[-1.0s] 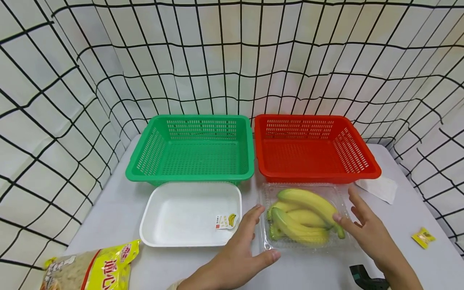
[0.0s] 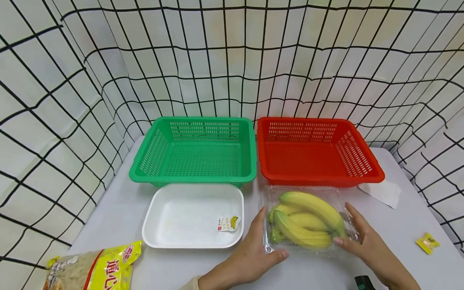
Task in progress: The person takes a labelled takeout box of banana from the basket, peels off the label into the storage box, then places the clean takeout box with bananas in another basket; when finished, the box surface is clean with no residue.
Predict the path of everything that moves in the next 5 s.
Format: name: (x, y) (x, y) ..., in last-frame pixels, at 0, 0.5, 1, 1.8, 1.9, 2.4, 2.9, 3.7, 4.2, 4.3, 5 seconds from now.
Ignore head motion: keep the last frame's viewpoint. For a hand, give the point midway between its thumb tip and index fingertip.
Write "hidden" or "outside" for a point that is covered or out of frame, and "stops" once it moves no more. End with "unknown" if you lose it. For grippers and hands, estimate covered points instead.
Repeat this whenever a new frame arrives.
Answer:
clear plastic box of bananas: (307, 219) (307, 219) (310, 220) (303, 212) (300, 208) (282, 191) (265, 175) (236, 151) (219, 142) (217, 142) (207, 145)
left hand: (266, 224) (266, 222) (267, 223) (256, 216) (253, 212) (236, 193) (219, 177) (192, 152) (179, 142) (177, 141) (170, 144)
right hand: (330, 216) (332, 218) (334, 219) (331, 210) (327, 207) (307, 188) (286, 171) (252, 144) (230, 138) (227, 140) (223, 143)

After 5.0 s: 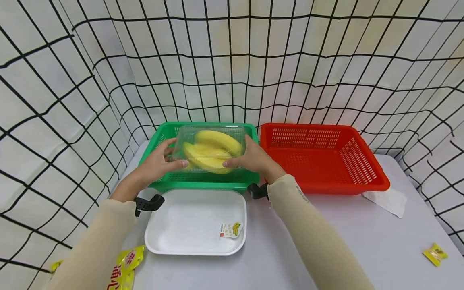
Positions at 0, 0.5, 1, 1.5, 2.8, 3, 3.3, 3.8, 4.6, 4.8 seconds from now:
right hand: (227, 148) (222, 152) (221, 155) (220, 156) (220, 158) (220, 158) (220, 157) (220, 156) (219, 143) (224, 140)

